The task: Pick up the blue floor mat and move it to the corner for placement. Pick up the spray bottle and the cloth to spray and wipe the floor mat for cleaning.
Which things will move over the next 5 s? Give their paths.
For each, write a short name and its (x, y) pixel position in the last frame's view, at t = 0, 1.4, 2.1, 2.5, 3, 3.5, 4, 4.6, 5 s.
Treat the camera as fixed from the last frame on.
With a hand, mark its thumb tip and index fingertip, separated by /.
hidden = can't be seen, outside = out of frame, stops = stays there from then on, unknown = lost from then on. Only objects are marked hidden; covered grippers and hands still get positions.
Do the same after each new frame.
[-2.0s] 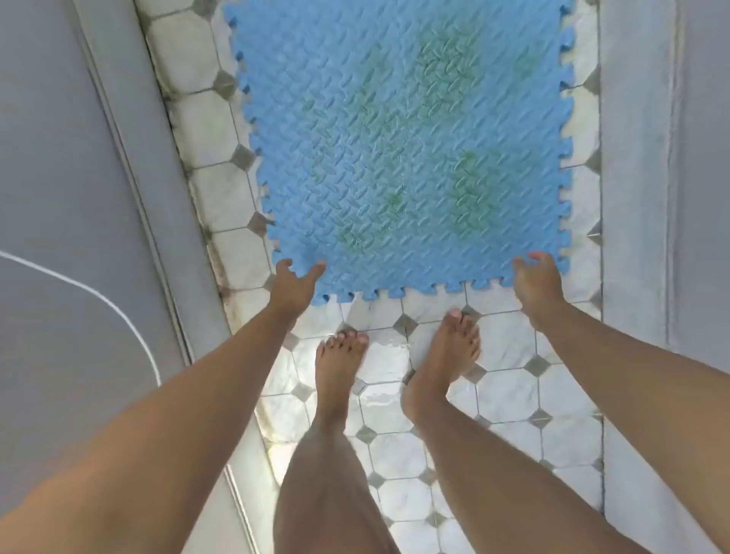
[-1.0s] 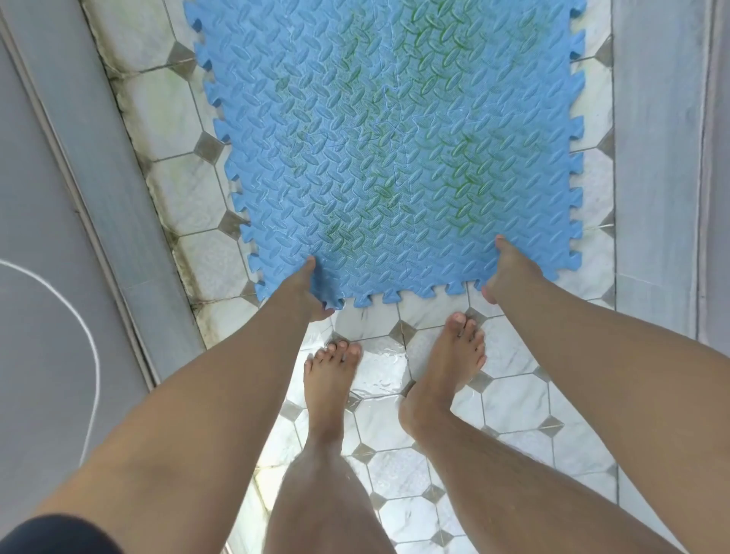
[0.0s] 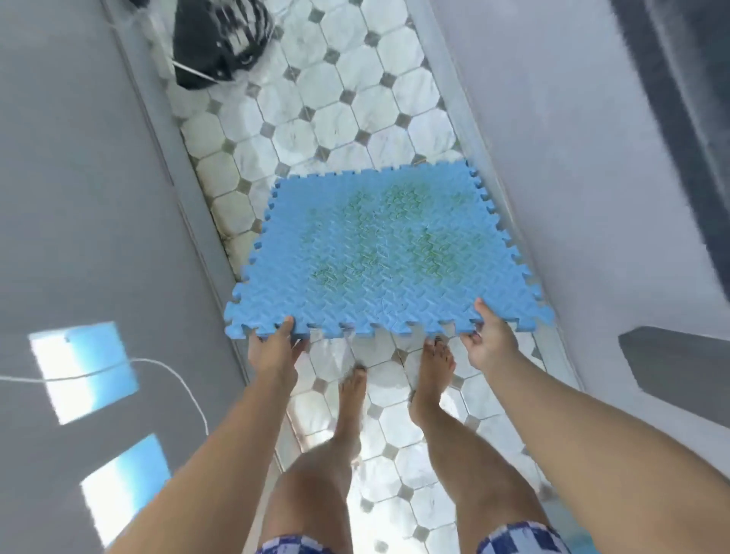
blue foam floor mat: (382, 242) outside outside outside outside outside stops
left hand: (293, 318)/(281, 315) outside outside outside outside outside unknown
right hand: (476, 298)/(477, 302) outside outside outside outside outside outside outside outside

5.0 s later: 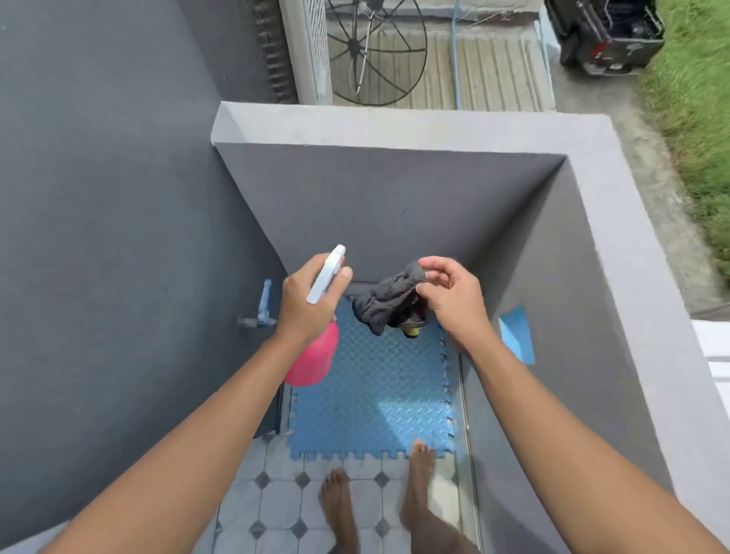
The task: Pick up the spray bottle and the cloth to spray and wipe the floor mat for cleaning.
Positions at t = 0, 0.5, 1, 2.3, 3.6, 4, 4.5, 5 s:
pink spray bottle: (315, 352) (291, 479) (291, 463) (287, 476) (296, 467) (294, 472) (291, 479) (290, 478)
gray and yellow cloth: (390, 300) (395, 411) (389, 375) (396, 361) (390, 366) (360, 387) (322, 414) (324, 356)
left hand: (345, 268)/(344, 270) (329, 428)/(322, 426) (323, 420)/(310, 430) (326, 442)/(309, 448) (328, 422)/(311, 433) unknown
right hand: (423, 291)/(422, 268) (404, 405)/(405, 391) (385, 377)/(386, 366) (391, 367)/(391, 361) (383, 370)/(383, 364) unknown

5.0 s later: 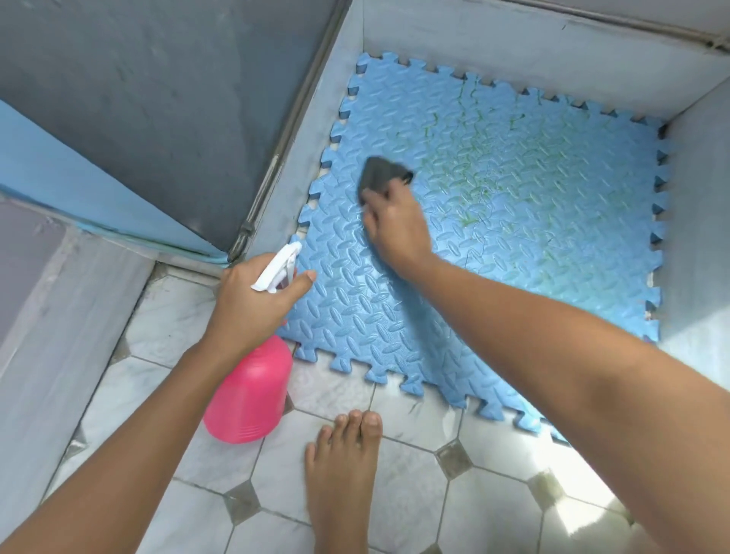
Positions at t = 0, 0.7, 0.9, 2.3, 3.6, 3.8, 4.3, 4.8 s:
pink spray bottle: (250, 383) (326, 323) (387, 296) (372, 297) (396, 238) (407, 228) (422, 215) (425, 208)
gray and yellow cloth: (382, 178) (488, 241) (482, 315) (626, 260) (585, 209) (579, 205) (620, 221) (637, 205)
left hand: (310, 270)/(285, 287) (422, 235)/(381, 244) (504, 241)/(463, 239) (482, 230)/(437, 228) (506, 163)/(465, 179) (518, 163)/(472, 168) (524, 134)/(482, 148) (528, 131)/(491, 141)
right hand: (371, 207)/(372, 198) (485, 279)/(479, 255) (509, 335)/(491, 320) (621, 295)/(620, 272) (589, 221)/(609, 195) (601, 228)/(598, 202) (612, 226)/(636, 214) (613, 226)/(644, 190)

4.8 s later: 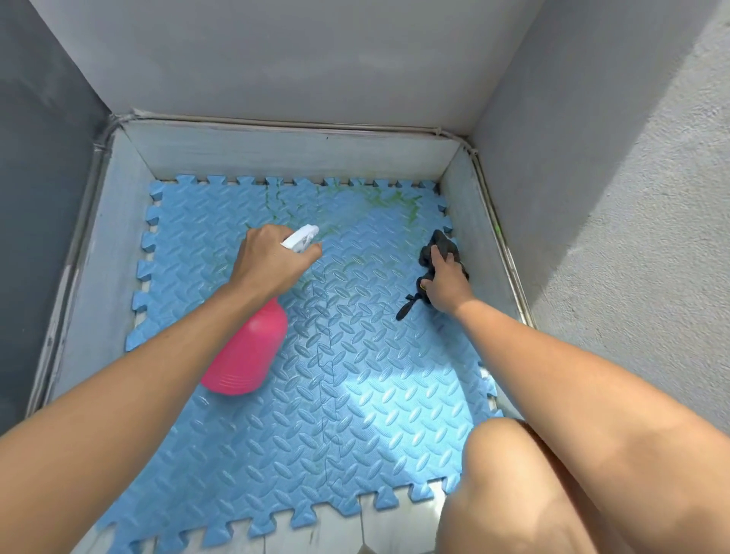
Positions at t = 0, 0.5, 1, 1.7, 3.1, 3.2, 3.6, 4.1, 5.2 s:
pink spray bottle: (248, 343) (232, 338) (244, 334) (248, 337) (126, 460) (125, 459) (126, 462) (141, 457) (153, 367)
gray and yellow cloth: (437, 257) (435, 253) (382, 195) (380, 187) (310, 188) (274, 215) (242, 303) (277, 335) (375, 224)
left hand: (319, 244)/(288, 263) (297, 234)/(258, 256) (299, 231)/(271, 247) (301, 237)/(275, 247) (160, 311)/(143, 340) (155, 312)/(140, 339) (161, 315)/(145, 341) (195, 318)/(162, 347) (201, 236)/(163, 264)
right hand: (427, 279)/(438, 244) (424, 276)/(430, 245) (408, 222)/(399, 194) (405, 216)/(393, 188) (320, 213)/(316, 197) (286, 250)/(275, 235) (266, 301)/(244, 297) (288, 273)/(273, 272) (377, 212)/(398, 197)

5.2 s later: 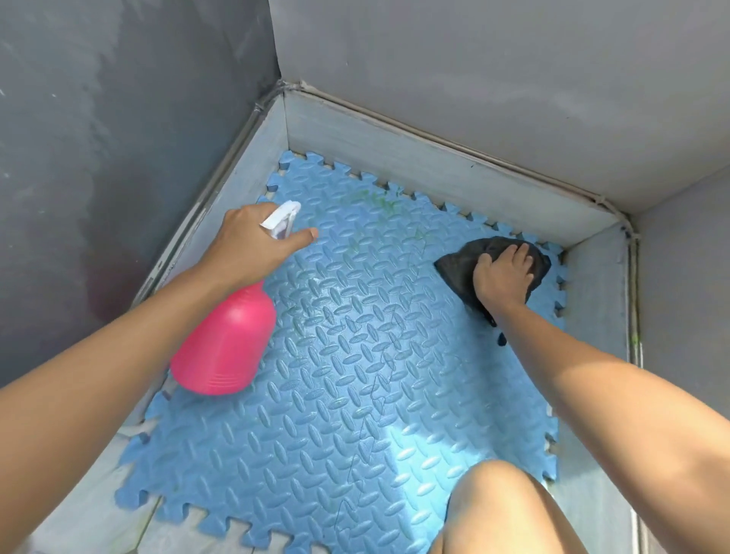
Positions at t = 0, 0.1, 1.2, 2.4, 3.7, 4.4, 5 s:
pink spray bottle: (226, 337) (225, 335) (186, 418) (105, 549) (101, 544) (244, 328) (242, 342)
gray and yellow cloth: (479, 268) (473, 260) (430, 222) (363, 284) (205, 404) (526, 249) (357, 224)
left hand: (317, 226)/(272, 240) (306, 222)/(264, 237) (274, 292)/(243, 303) (201, 384)/(182, 409) (177, 355)/(169, 394) (301, 211)/(283, 235) (319, 252)/(314, 245)
right hand: (489, 258)/(516, 250) (472, 253)/(498, 241) (419, 245)/(440, 231) (391, 293)/(375, 270) (249, 407)/(215, 402) (500, 269)/(513, 254) (395, 249)/(391, 220)

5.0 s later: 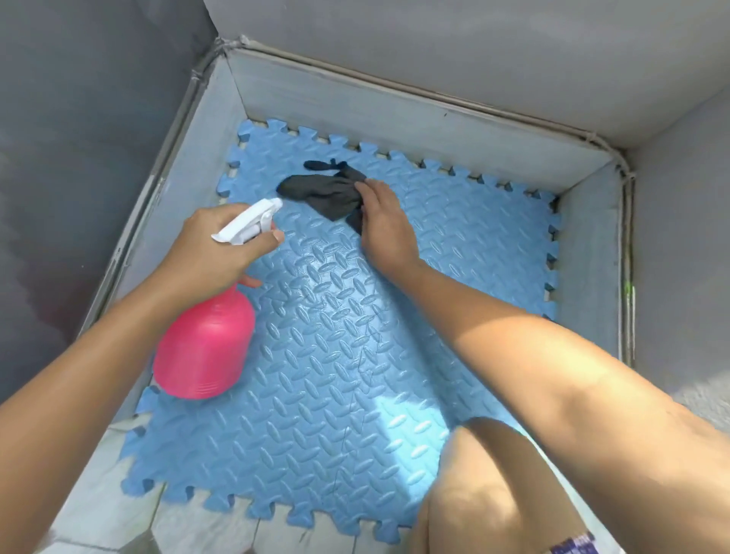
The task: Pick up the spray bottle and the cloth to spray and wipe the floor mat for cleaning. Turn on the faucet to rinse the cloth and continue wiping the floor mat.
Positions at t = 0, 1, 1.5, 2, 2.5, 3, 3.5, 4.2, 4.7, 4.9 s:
pink spray bottle: (206, 337) (55, 529) outside outside hidden hidden hidden hidden hidden hidden
gray and yellow cloth: (327, 194) (257, 299) (198, 324) (162, 396) (79, 423) hidden hidden hidden hidden hidden
left hand: (279, 233)/(274, 226) (107, 372)/(114, 371) outside outside unknown
right hand: (371, 217)/(363, 186) (294, 283)/(273, 269) (198, 369)/(197, 343) (166, 429)/(159, 406) (69, 378)/(61, 391) unknown

